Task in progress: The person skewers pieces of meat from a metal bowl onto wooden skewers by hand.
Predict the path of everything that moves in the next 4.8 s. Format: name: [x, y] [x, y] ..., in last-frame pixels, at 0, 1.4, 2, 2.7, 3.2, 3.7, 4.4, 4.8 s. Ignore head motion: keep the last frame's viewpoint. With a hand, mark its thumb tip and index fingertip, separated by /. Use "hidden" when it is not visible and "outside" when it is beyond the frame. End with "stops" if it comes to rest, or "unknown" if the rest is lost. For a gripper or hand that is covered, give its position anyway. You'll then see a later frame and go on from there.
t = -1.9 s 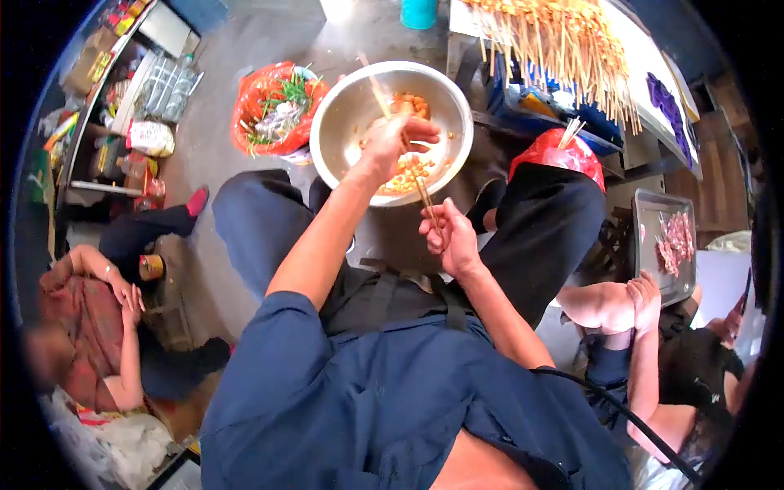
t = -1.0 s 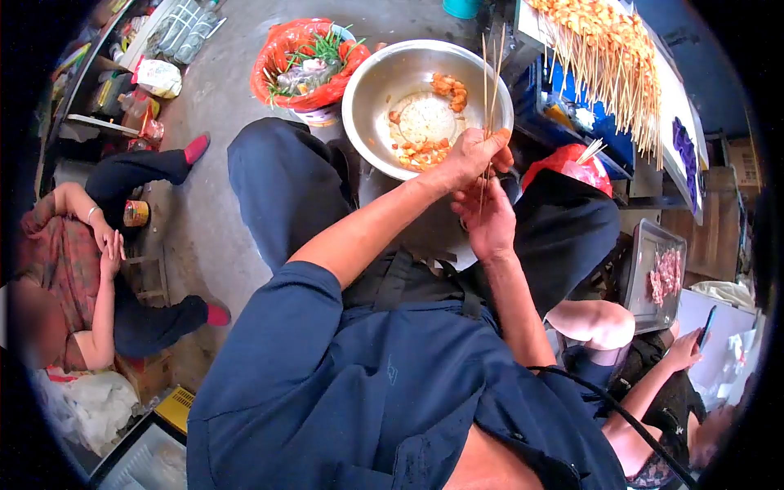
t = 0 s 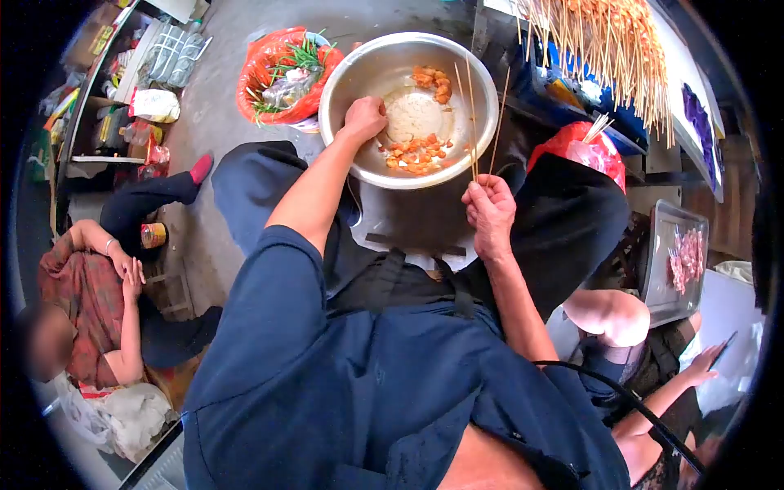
bunch of wooden skewers: [480, 132] [495, 134] [479, 141] [457, 147] [458, 145] [460, 146] [460, 154] [482, 132]
marinated meat piece: hidden hidden [433, 92] [423, 91] [419, 82] [417, 84] [428, 114] [470, 143]
left hand: [382, 118]/[379, 113] [445, 107]/[434, 101] [428, 90]/[425, 85] [419, 90]/[419, 80] [412, 79]/[411, 75] [414, 84]/[412, 81] [433, 102]/[427, 98] [469, 128]/[459, 125]
right hand: [474, 182]/[475, 179] [482, 179]/[480, 181] [472, 187]/[471, 187] [459, 194]/[459, 195] [461, 194]/[461, 195] [460, 197]/[460, 198] [454, 204]/[456, 206] [464, 178]/[465, 180]

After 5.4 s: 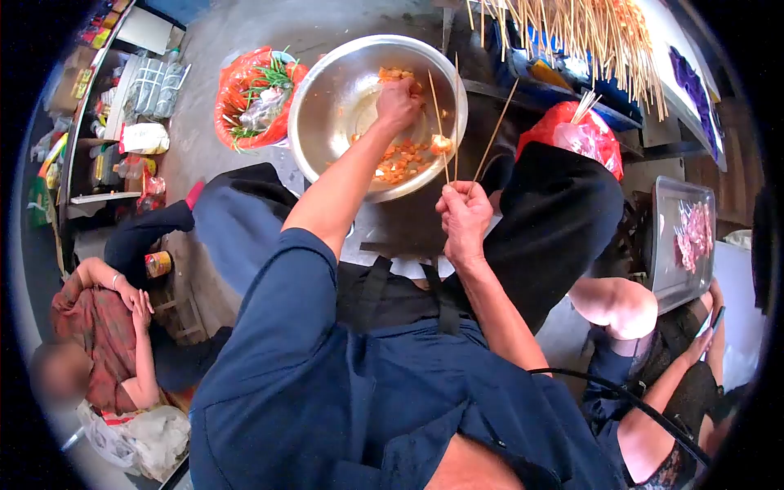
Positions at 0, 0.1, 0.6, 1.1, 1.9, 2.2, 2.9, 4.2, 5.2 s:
bunch of wooden skewers: [461, 135] [461, 135] [444, 141] [431, 147] [431, 150] [431, 149] [436, 156] hidden hidden
marinated meat piece: [441, 145] [440, 144] [427, 152] [416, 161] [418, 161] [419, 159] hidden hidden hidden
marinated meat piece: hidden hidden [409, 97] [385, 92] [377, 90] [383, 96] hidden hidden hidden
left hand: [419, 98]/[418, 88] [421, 102]/[418, 93] [395, 94]/[395, 92] [385, 93]/[384, 84] [374, 85]/[380, 78] [375, 87]/[378, 82] [372, 86]/[377, 81] [431, 117]/[427, 114] [401, 100]/[401, 90]
right hand: [448, 185]/[449, 189] [447, 185]/[448, 189] [438, 193]/[439, 195] [433, 204]/[434, 208] [435, 205]/[437, 208] [435, 204]/[437, 207] [434, 204]/[436, 207] [440, 180]/[442, 182] [447, 191]/[447, 192]

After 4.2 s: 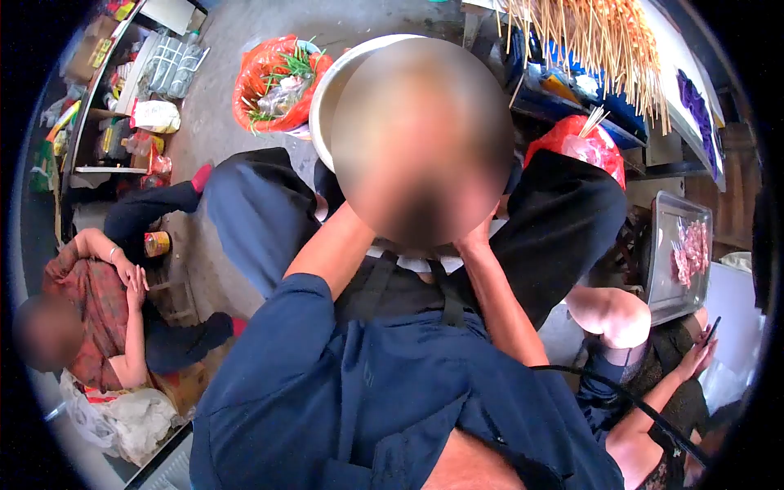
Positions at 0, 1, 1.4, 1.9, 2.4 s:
left hand: [453, 114]/[448, 112] [423, 97]/[425, 88] [413, 90]/[416, 80] [408, 85]/[412, 79] [398, 77]/[414, 74]
right hand: [457, 175]/[458, 177] [463, 184]/[462, 186] [451, 195]/[452, 198] stops

